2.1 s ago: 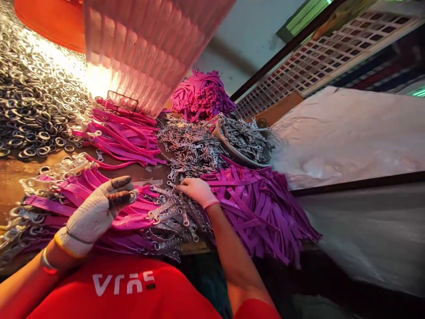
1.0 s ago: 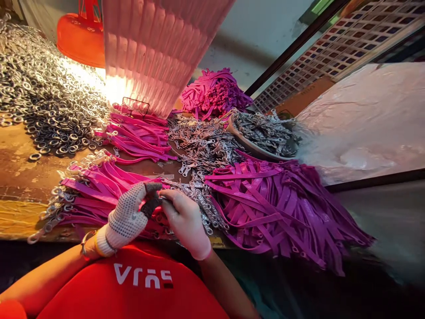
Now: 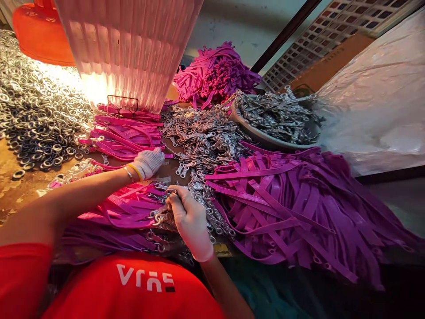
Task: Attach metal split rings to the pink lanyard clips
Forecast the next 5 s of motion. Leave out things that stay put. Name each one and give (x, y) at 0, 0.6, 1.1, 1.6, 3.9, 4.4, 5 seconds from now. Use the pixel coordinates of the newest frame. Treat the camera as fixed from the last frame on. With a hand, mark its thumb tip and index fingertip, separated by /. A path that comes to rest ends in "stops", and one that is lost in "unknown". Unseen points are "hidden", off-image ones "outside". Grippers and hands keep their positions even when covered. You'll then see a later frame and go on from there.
pink strap with metal clip: (122, 175) (120, 183) (112, 187) (112, 183) hidden hidden hidden
silver metal clip: (170, 193) (141, 206) (143, 211) (143, 212) hidden hidden hidden
right hand: (172, 196)/(167, 189) (142, 211)/(138, 203) (136, 217)/(137, 201) (135, 219)/(145, 215) (134, 192)/(137, 189) (203, 185)/(198, 183) (197, 201)/(195, 198)

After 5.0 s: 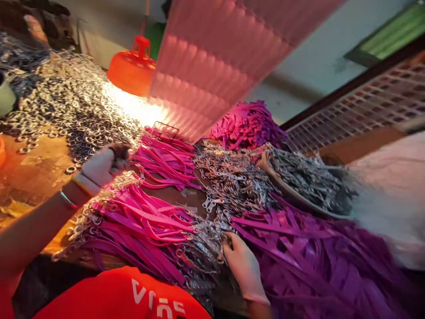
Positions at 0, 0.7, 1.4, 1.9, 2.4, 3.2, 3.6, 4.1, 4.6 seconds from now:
pink strap with metal clip: hidden hidden hidden hidden hidden (183, 184) (172, 183) (169, 188) (167, 186)
silver metal clip: (224, 239) (169, 218) (174, 208) (184, 205) (215, 188) (216, 210) (196, 212) (181, 212) (188, 215)
metal split ring: hidden hidden (169, 207) (181, 204) (214, 183) (212, 199) (197, 205) hidden hidden
left hand: (125, 149)/(131, 155) (169, 222)/(161, 230) (178, 210)/(171, 220) (183, 205)/(177, 210) (194, 163)/(201, 162) (197, 207)/(217, 198) (186, 207)/(186, 208) (182, 207)/(172, 218) (179, 220)/(179, 224)
right hand: (225, 239)/(222, 235) (170, 219)/(165, 206) (179, 213)/(171, 203) (184, 210)/(181, 214) (217, 186)/(208, 189) (216, 196)/(208, 202) (201, 210)/(192, 208) (184, 217)/(178, 208) (191, 217)/(184, 209)

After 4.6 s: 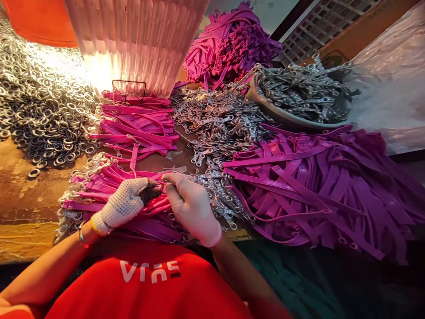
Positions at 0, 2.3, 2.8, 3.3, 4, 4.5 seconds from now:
silver metal clip: hidden hidden hidden hidden (177, 142) (154, 182)
metal split ring: hidden hidden (134, 184) hidden hidden (150, 186)
bunch of silver metal clips: (222, 195) (216, 177) (214, 151) (209, 154) (218, 169) (218, 169)
right hand: (167, 184)/(159, 178) (212, 209)/(210, 189) (223, 158)/(227, 147) (212, 167)/(221, 161) (184, 143)/(179, 143) (154, 184)/(145, 177)

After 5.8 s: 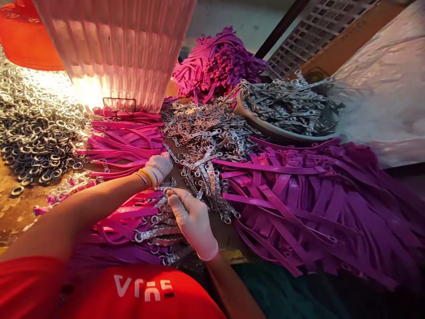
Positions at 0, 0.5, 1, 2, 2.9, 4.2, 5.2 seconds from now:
pink strap with metal clip: (133, 167) (129, 176) (103, 192) (110, 217) hidden hidden hidden
silver metal clip: (170, 193) (150, 194) (140, 204) hidden hidden hidden hidden
silver metal clip: hidden hidden hidden hidden (126, 212) (161, 191) (139, 206)
metal split ring: (167, 191) (144, 192) hidden hidden hidden hidden hidden
metal split ring: hidden hidden hidden hidden (119, 212) (157, 188) hidden
left hand: (168, 160)/(166, 158) (140, 193)/(137, 203) (133, 219)/(136, 221) (82, 203)/(97, 188) (116, 230)/(132, 196) unknown
right hand: (171, 196)/(164, 193) (154, 200)/(145, 193) (144, 209)/(140, 202) (177, 187)/(177, 181) (127, 216)/(125, 212) (166, 200)/(160, 191) (143, 209)/(139, 200)

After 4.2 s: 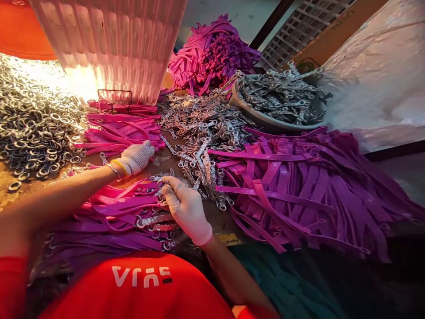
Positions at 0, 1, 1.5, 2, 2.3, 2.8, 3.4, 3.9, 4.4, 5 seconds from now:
pink strap with metal clip: hidden (111, 184) (115, 184) (113, 197) hidden hidden hidden hidden hidden hidden
pink strap with metal clip: hidden hidden hidden hidden hidden hidden hidden hidden (124, 151) (108, 172)
silver metal clip: (160, 181) (139, 195) (142, 204) (158, 206) hidden hidden hidden hidden hidden hidden
silver metal clip: hidden hidden hidden hidden hidden (157, 163) (139, 214) (145, 206) (170, 184) (140, 187)
metal split ring: hidden hidden hidden hidden hidden hidden (132, 211) (141, 203) (167, 180) (135, 185)
right hand: (165, 188)/(159, 181) (143, 198)/(138, 190) (143, 211)/(142, 205) (145, 213)/(156, 205) (175, 164)/(177, 161) (168, 165)/(160, 160) (144, 214)/(132, 209) (144, 213)/(147, 215) (170, 185)/(163, 185) (143, 193)/(137, 189)

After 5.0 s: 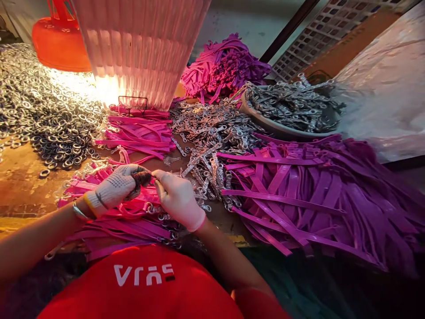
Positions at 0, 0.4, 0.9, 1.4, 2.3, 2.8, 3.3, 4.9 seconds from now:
pink strap with metal clip: (127, 161) (131, 169) (131, 171) (126, 191) hidden hidden hidden hidden
pink strap with metal clip: hidden hidden hidden hidden hidden hidden (136, 145) (144, 189)
silver metal clip: (155, 176) (157, 185) (153, 195) hidden hidden hidden hidden hidden
silver metal clip: hidden hidden hidden hidden (143, 191) (166, 177) (170, 172) (159, 195)
metal split ring: hidden hidden hidden hidden (138, 191) (163, 174) (166, 171) hidden
left hand: (146, 179)/(145, 184) (148, 196)/(149, 200) (148, 201)/(149, 206) unknown
right hand: (157, 182)/(151, 178) (160, 189)/(154, 180) (152, 202)/(155, 197) (184, 181)/(183, 179) (142, 195)/(136, 191) (162, 181)/(160, 184) (171, 181)/(166, 173) (149, 198)/(158, 194)

